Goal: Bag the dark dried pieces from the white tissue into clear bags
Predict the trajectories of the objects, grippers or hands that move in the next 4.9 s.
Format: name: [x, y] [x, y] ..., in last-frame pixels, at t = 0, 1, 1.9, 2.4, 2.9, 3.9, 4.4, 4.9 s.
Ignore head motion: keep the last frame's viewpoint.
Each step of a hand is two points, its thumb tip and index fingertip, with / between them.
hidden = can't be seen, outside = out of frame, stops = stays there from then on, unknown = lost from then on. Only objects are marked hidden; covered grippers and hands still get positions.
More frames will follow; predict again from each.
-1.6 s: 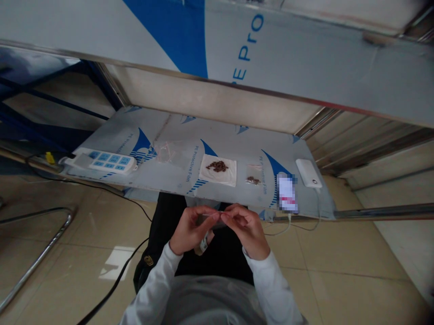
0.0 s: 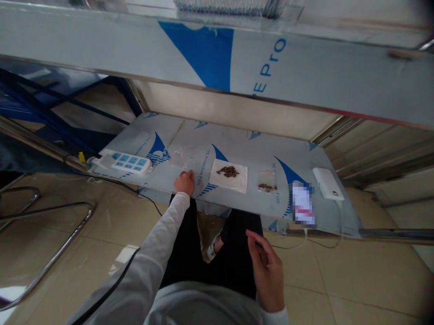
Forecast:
small clear zip bag: [183, 161] [182, 169] [219, 207] [221, 216] [221, 225] [207, 224] [206, 222] [204, 220]
left hand: [193, 174]/[191, 173] [188, 175]/[185, 171] [222, 214]/[216, 215] [221, 222]/[219, 227] [231, 241]/[225, 216] [213, 228]/[211, 221] [212, 225]/[209, 219] [211, 223]/[209, 219]
right hand: [250, 241]/[247, 233] [234, 232]/[229, 227] [227, 216]/[223, 209] [233, 225]/[222, 227] [223, 227]/[219, 218] [233, 175]/[233, 172] [238, 175]/[235, 172] [237, 174]/[235, 173]

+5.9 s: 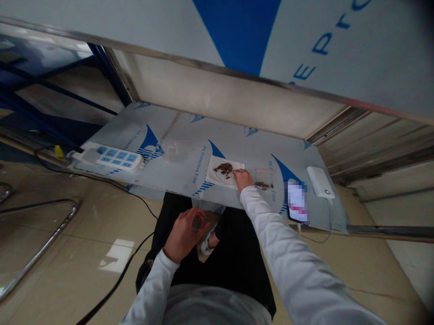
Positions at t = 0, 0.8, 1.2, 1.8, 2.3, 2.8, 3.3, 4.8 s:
small clear zip bag: [199, 221] [223, 197] [228, 205] [210, 206] [209, 203] [217, 209] [225, 225] [236, 233]
pinch of dark dried pieces: [233, 172] [227, 186] [227, 199] hidden hidden hidden hidden hidden
pinch of dark dried pieces: hidden hidden hidden [228, 176] [228, 177] [218, 207] hidden hidden
left hand: [207, 223]/[204, 219] [232, 198]/[227, 189] [234, 205]/[235, 195] [221, 202]/[215, 197] [219, 201]/[214, 196] [227, 209]/[225, 202] [235, 231]/[227, 203] [229, 219]/[227, 222]
right hand: [235, 175]/[231, 174] [229, 190]/[226, 183] [226, 204]/[225, 206] [238, 174]/[237, 171] [229, 179]/[227, 178] [221, 211]/[219, 208] [235, 222]/[231, 223] [240, 221]/[237, 222]

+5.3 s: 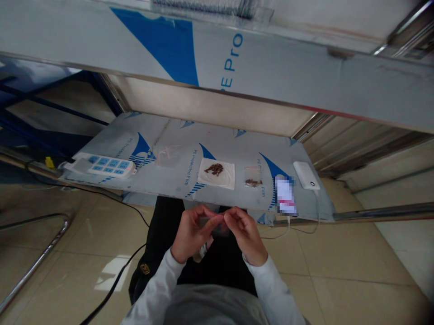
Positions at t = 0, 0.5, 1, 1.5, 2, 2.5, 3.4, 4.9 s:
small clear zip bag: [220, 224] [223, 221] [254, 175] stops
small clear zip bag: hidden hidden hidden [165, 157] [183, 165] [207, 176] [213, 212] [211, 214]
left hand: [223, 218]/[219, 222] [221, 211]/[224, 216] [219, 212]/[221, 214] [175, 169]/[171, 168] unknown
right hand: [224, 216]/[224, 222] [227, 213]/[228, 217] [254, 163]/[258, 164] [253, 202]/[255, 193] [246, 249]/[239, 241] [231, 201]/[240, 179] [215, 225]/[211, 207] [219, 212]/[212, 211]

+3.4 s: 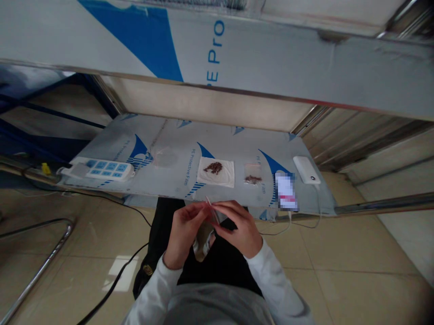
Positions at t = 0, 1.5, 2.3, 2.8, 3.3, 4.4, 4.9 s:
small clear zip bag: [212, 212] [210, 213] [217, 218] [199, 219] [197, 215] [199, 210] [188, 209]
pinch of dark dried pieces: hidden hidden hidden [219, 171] [219, 172] [200, 205] hidden
left hand: [211, 208]/[211, 207] [204, 208]/[201, 207] [219, 224]/[220, 212] [210, 223]/[205, 217] [208, 219]/[203, 212] [210, 211]/[208, 202] [202, 208]/[195, 202]
right hand: [215, 224]/[210, 207] [218, 212]/[211, 210] [213, 224]/[215, 226] [216, 174]/[217, 169] [221, 173]/[220, 171] [204, 211]/[198, 204] [216, 173]/[211, 172]

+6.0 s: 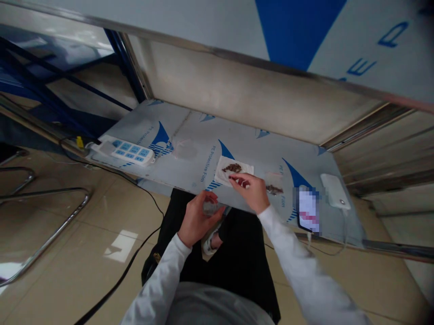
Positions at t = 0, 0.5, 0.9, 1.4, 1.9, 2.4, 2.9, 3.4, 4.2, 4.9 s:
small clear zip bag: [211, 208] [215, 212] [210, 208] [212, 208] [222, 223] [233, 223] [235, 226] [239, 232] [249, 237] [247, 234]
pinch of dark dried pieces: [231, 179] [215, 211] hidden hidden hidden hidden hidden hidden hidden hidden
left hand: [220, 208]/[215, 201] [223, 216]/[224, 207] [221, 209]/[215, 202] [223, 209]/[217, 201] [231, 231]/[225, 207] [223, 216]/[221, 216] [226, 221]/[225, 221] [233, 226]/[230, 225] [249, 230]/[244, 233] [240, 222]/[238, 226]
right hand: [230, 180]/[227, 177] [213, 216]/[212, 212] [240, 175]/[238, 173] [230, 187]/[229, 183] [227, 225]/[226, 227] [237, 228]/[237, 208] [237, 227]/[234, 222] [245, 229]/[242, 226] [252, 237]/[248, 239] [251, 229]/[248, 227]

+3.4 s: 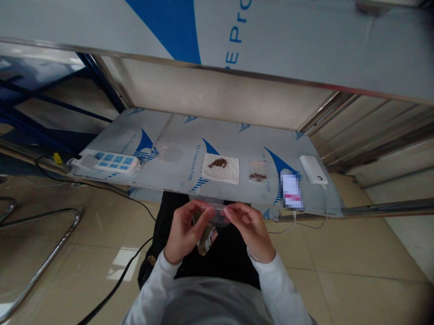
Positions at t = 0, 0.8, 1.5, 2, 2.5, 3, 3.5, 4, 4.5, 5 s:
small clear zip bag: [217, 215] [228, 219] [225, 216] [226, 212] [259, 171] stops
small clear zip bag: hidden hidden hidden hidden hidden [168, 154] [166, 153] [209, 190] [212, 199] [214, 219]
left hand: [214, 211]/[212, 212] [229, 213]/[227, 218] [220, 208]/[220, 212] [219, 205]/[224, 213] [206, 200]/[203, 210] [173, 167]/[166, 163] [171, 155]/[170, 159] [197, 198]/[206, 199] [214, 212]/[215, 210] [212, 217]/[213, 219]
right hand: [225, 212]/[224, 211] [233, 220]/[231, 222] [231, 212]/[230, 212] [234, 210]/[231, 210] [262, 157]/[265, 159] [257, 185]/[257, 186] [244, 234]/[245, 257] [217, 193]/[212, 196] [217, 215]/[210, 213] [221, 215]/[214, 224]

